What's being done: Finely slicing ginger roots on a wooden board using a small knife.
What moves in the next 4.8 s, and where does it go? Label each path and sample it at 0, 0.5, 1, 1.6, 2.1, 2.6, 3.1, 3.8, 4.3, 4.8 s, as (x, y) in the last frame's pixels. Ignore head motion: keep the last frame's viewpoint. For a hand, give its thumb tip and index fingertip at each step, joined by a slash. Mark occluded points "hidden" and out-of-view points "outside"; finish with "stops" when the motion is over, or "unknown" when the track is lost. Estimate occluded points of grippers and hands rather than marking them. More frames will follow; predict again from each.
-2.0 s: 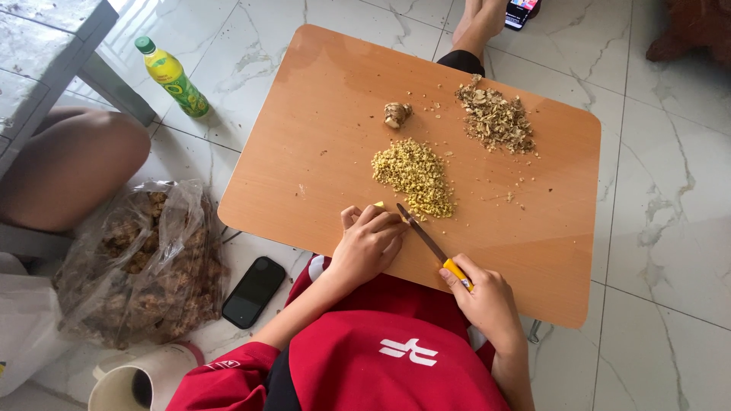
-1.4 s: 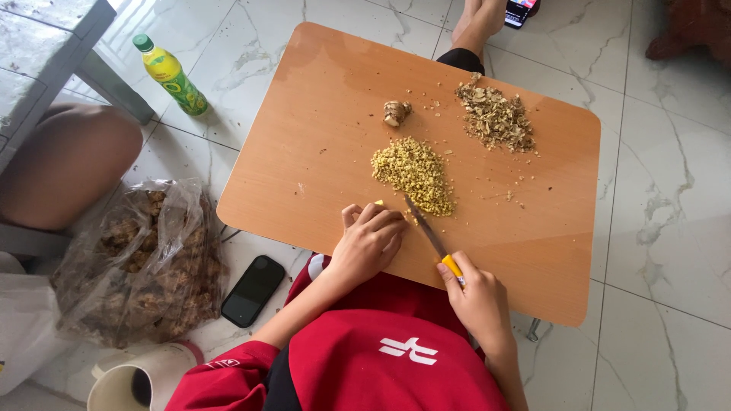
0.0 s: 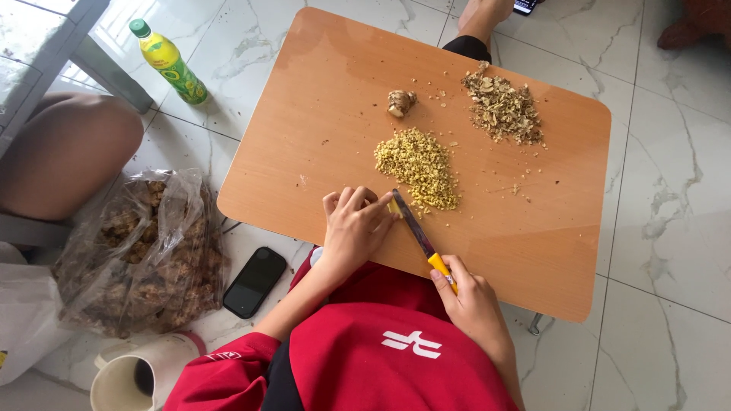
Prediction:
small knife with yellow handle: (426, 247) (423, 247) (410, 229) (441, 230) (446, 223) (441, 230) (445, 236) (501, 237) (434, 262) (431, 260)
peeled yellow ginger chunk: (393, 208) (392, 208) (393, 209) (389, 203) (422, 249) (422, 264) (422, 263) (480, 250) stops
thin peeled ginger slice: hidden hidden hidden hidden hidden hidden (407, 244) (399, 229) (394, 219) hidden
left hand: (395, 215)/(392, 198) (394, 213)/(390, 196) (398, 216)/(390, 202) (389, 218)/(380, 207) (417, 263)/(413, 255) (418, 260)/(421, 246) (416, 249)/(417, 237) (398, 225)/(400, 217) (400, 228)/(391, 230) (398, 227)/(391, 225)
right hand: (436, 272)/(439, 266) (435, 269)/(438, 262) (416, 256)/(424, 251) (443, 257)/(442, 263) (422, 258)/(424, 253) (418, 269)/(423, 266) (427, 270)/(432, 268) (484, 267)/(494, 258) (442, 289)/(448, 281) (440, 284)/(447, 278)

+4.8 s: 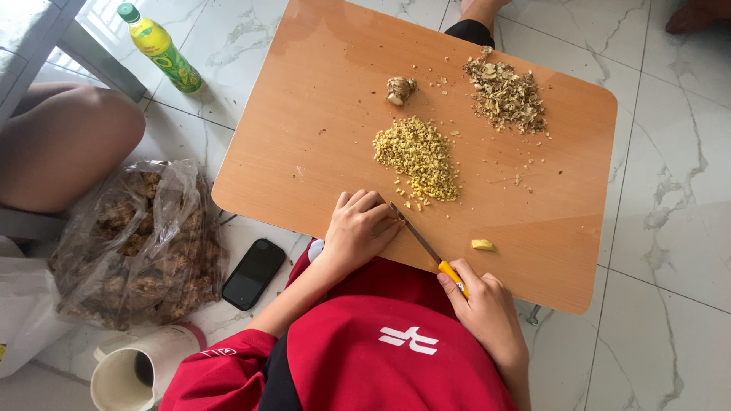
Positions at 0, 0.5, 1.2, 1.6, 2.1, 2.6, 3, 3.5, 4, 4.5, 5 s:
small knife with yellow handle: (433, 253) (431, 251) (430, 245) (427, 244) (429, 244) (425, 242) (423, 241) (447, 234) (461, 227) (434, 238) (428, 243)
left hand: (399, 221)/(392, 219) (397, 222)/(393, 217) (393, 223)/(390, 216) (394, 221)/(392, 217) (394, 218)/(390, 218) (395, 219)/(392, 217) (394, 220)/(391, 219) (392, 213)/(394, 211) (395, 209)/(397, 208) (387, 205)/(393, 201) (392, 207)/(397, 207)
right hand: (442, 278)/(448, 272) (442, 274)/(449, 269) (438, 271)/(445, 265) (437, 268)/(445, 266) (436, 266)/(445, 267) (433, 264)/(443, 265) (431, 265)/(441, 265) (449, 263)/(456, 258) (455, 257)/(460, 249) (440, 270)/(441, 242) (435, 274)/(432, 247)

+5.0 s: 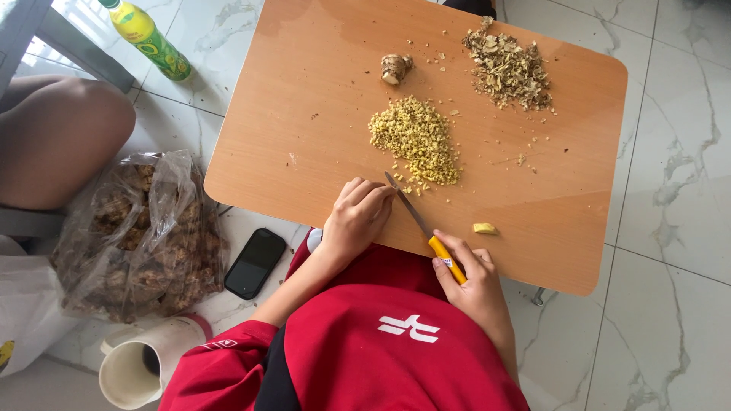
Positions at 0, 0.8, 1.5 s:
left hand: (388, 194)/(393, 194) (390, 195)/(396, 191) (381, 194)/(399, 174)

